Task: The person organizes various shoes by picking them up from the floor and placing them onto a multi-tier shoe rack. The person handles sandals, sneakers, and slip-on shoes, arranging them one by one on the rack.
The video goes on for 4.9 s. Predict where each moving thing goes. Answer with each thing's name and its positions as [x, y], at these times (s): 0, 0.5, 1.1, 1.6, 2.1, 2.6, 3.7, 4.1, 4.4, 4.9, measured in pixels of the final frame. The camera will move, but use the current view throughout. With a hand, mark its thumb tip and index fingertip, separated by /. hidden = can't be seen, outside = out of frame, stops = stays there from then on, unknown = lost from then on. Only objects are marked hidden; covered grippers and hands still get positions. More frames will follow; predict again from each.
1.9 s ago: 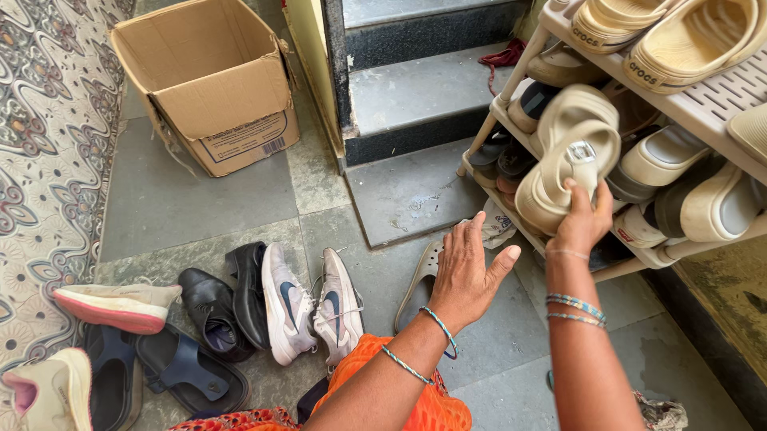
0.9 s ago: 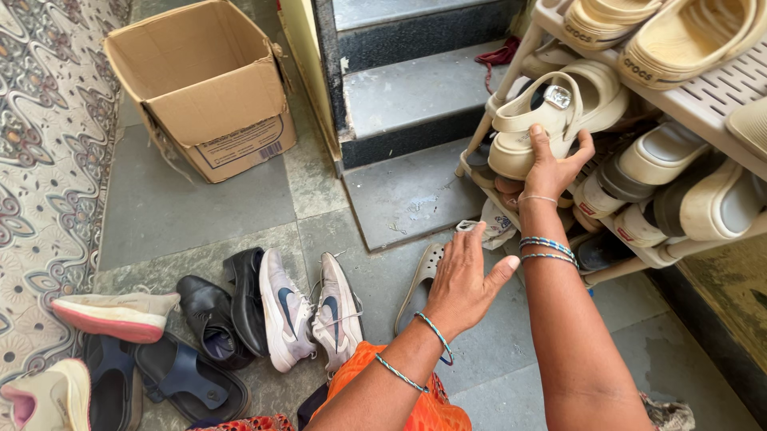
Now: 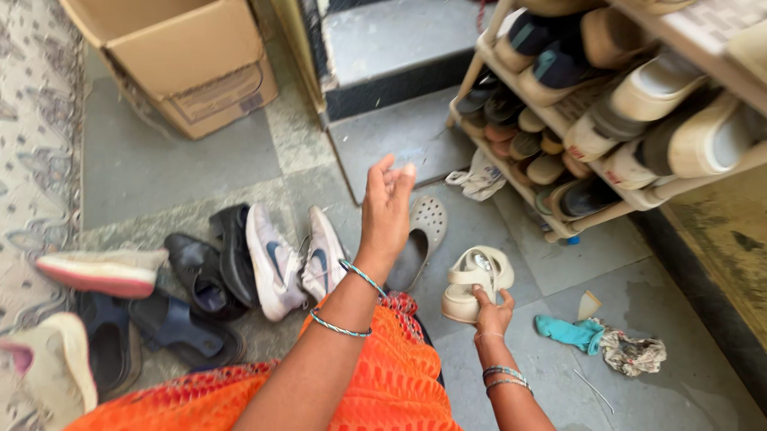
cream platform sandal with buckle: [477, 283] [467, 285] [457, 287] stops
grey perforated clog: [417, 243] [417, 243] [399, 239] [412, 229] [516, 185] [533, 129] [550, 83] [513, 62] [477, 57] [469, 32]
left hand: [409, 170]/[392, 159] [465, 208]/[450, 186] [482, 296]/[480, 272] [470, 255]/[453, 230] [475, 237]/[460, 194] [477, 210]/[454, 172] [482, 187]/[451, 159] [474, 126]/[461, 115] [428, 114]/[426, 96] [422, 94]/[421, 71]
right hand: [476, 286]/[503, 288] [460, 300]/[475, 291] [400, 282]/[417, 282] [442, 271]/[439, 269] [505, 255]/[513, 228] [512, 201]/[536, 170] [516, 149]/[560, 127] [502, 141]/[532, 119] [552, 86]/[565, 77] [610, 43]/[597, 36]

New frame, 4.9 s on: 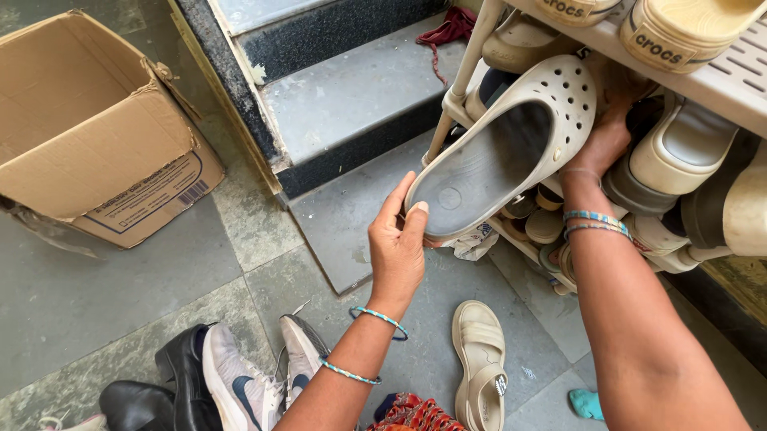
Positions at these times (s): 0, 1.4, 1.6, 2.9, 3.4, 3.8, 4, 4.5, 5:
grey perforated clog: [501, 148] [554, 106] [568, 130] [579, 129] [583, 123] [593, 119] [599, 120] [614, 114] [594, 116]
left hand: [424, 206]/[415, 172] [487, 131]/[485, 87] [507, 163]/[511, 117] [560, 185]/[541, 111] [542, 194]/[563, 112] [540, 186]/[569, 111] [547, 172]/[577, 103] [577, 160]/[597, 101] [518, 248]/[509, 188]
right hand: [627, 94]/[602, 84] [558, 161]/[607, 126] [555, 149]/[579, 132] [608, 149]/[675, 105] [668, 123]/[675, 87] [738, 100]/[734, 79] [732, 105]/[730, 84] [732, 108]/[726, 79] [727, 115]/[719, 85]

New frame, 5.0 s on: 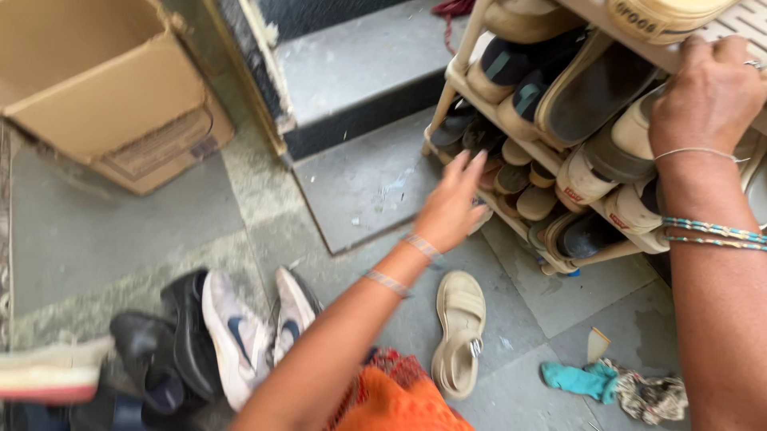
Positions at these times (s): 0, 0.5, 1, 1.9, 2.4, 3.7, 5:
black lace-up dress shoe: [150, 359] [150, 359] [150, 359] [150, 359] [150, 359] [153, 376] [221, 251]
left hand: [482, 211]/[478, 153] [179, 358]/[168, 318] outside outside outside [155, 411]/[143, 404] outside
right hand: [692, 98]/[687, 68] [576, 166]/[577, 142] [382, 332]/[383, 307] [253, 299]/[247, 270] outside/[185, 411] outside/[142, 414] [217, 308]/[204, 292]

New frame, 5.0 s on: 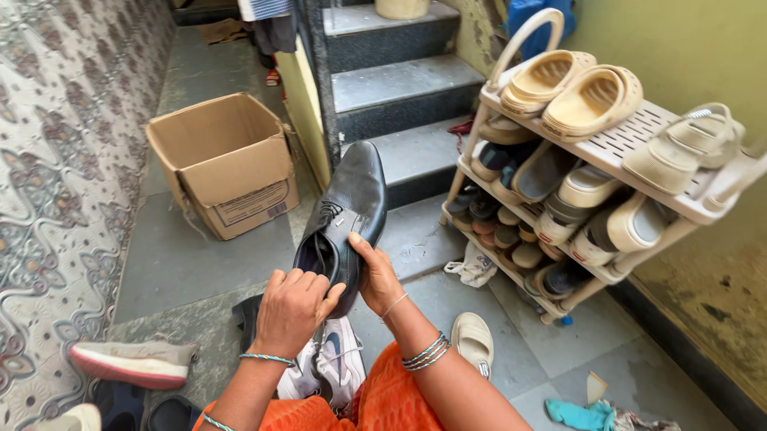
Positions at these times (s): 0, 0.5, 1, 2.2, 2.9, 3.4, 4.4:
cream platform sandal with buckle: [681, 148] [681, 148] [681, 148] [618, 202] [446, 344] [413, 325] [413, 325]
black lace-up dress shoe: [345, 225] [389, 217] [527, 202] [424, 259] [409, 265] [492, 266] [521, 420]
left hand: [344, 289]/[320, 299] [381, 297]/[330, 243] [525, 275]/[487, 233] [432, 268]/[414, 279] [422, 273]/[401, 284] [502, 306]/[466, 284] [500, 314]/[501, 315]
right hand: [354, 235]/[341, 237] [400, 229]/[400, 220] [541, 226]/[540, 209] [636, 213]/[649, 200] [453, 377]/[455, 352] [521, 325]/[500, 318] [522, 430]/[525, 426]

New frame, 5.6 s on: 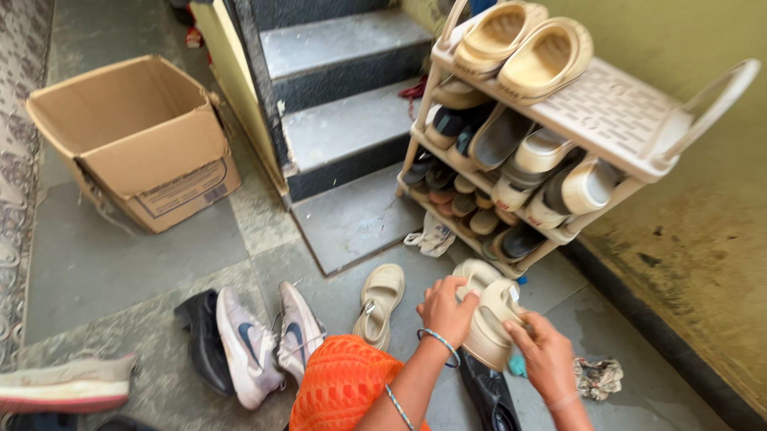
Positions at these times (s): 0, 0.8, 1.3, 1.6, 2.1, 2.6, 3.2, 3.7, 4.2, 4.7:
cream platform sandal with buckle: [489, 314] [669, 82] [652, 108] [630, 128] [630, 128] [630, 128] [630, 128] [630, 128] [630, 128] [649, 107]
cream platform sandal with buckle: [379, 306] [379, 306] [379, 306] [379, 306] [376, 301] [403, 314] [626, 52] [605, 59] [597, 68] [601, 71]
left hand: [476, 294]/[465, 284] [475, 295]/[463, 282] [491, 329]/[479, 314] [483, 337]/[474, 328] [467, 325]/[456, 313] [454, 287]/[445, 270] [457, 282]/[449, 269] [462, 286]/[455, 272] [475, 296]/[468, 280] [479, 302]/[472, 287]
right hand: [511, 325]/[518, 319] [697, 75]/[712, 82] [623, 118]/[661, 89] [468, 254]/[471, 241] [369, 351]/[378, 339] [447, 314]/[457, 303] [677, 42]/[711, 52] [602, 53]/[631, 44] [613, 69]/[647, 46] [606, 158]/[629, 85]

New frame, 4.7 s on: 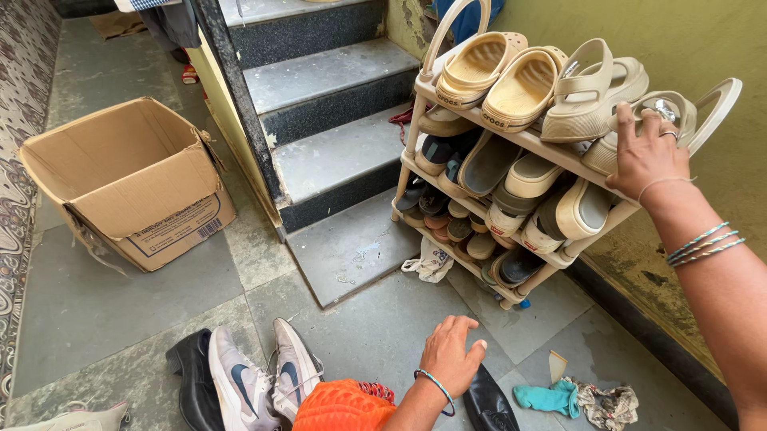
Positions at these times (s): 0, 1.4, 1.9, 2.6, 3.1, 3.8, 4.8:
cream platform sandal with buckle: [645, 132] [637, 148] stops
cream platform sandal with buckle: [592, 96] [590, 93] [586, 92] [587, 112] [582, 124] stops
black lace-up dress shoe: [489, 402] [489, 402] [489, 402] [489, 402] outside [474, 423] outside
left hand: [481, 344]/[473, 326] [487, 358]/[477, 340] [508, 369]/[497, 350] [472, 355]/[462, 342] [459, 358]/[464, 336] [473, 384]/[462, 364] [465, 345]/[451, 318]
right hand: [605, 183]/[623, 109] [574, 133]/[575, 107] [554, 137]/[580, 109] [570, 158]/[579, 132] outside outside/[484, 404] [679, 130]/[675, 93]

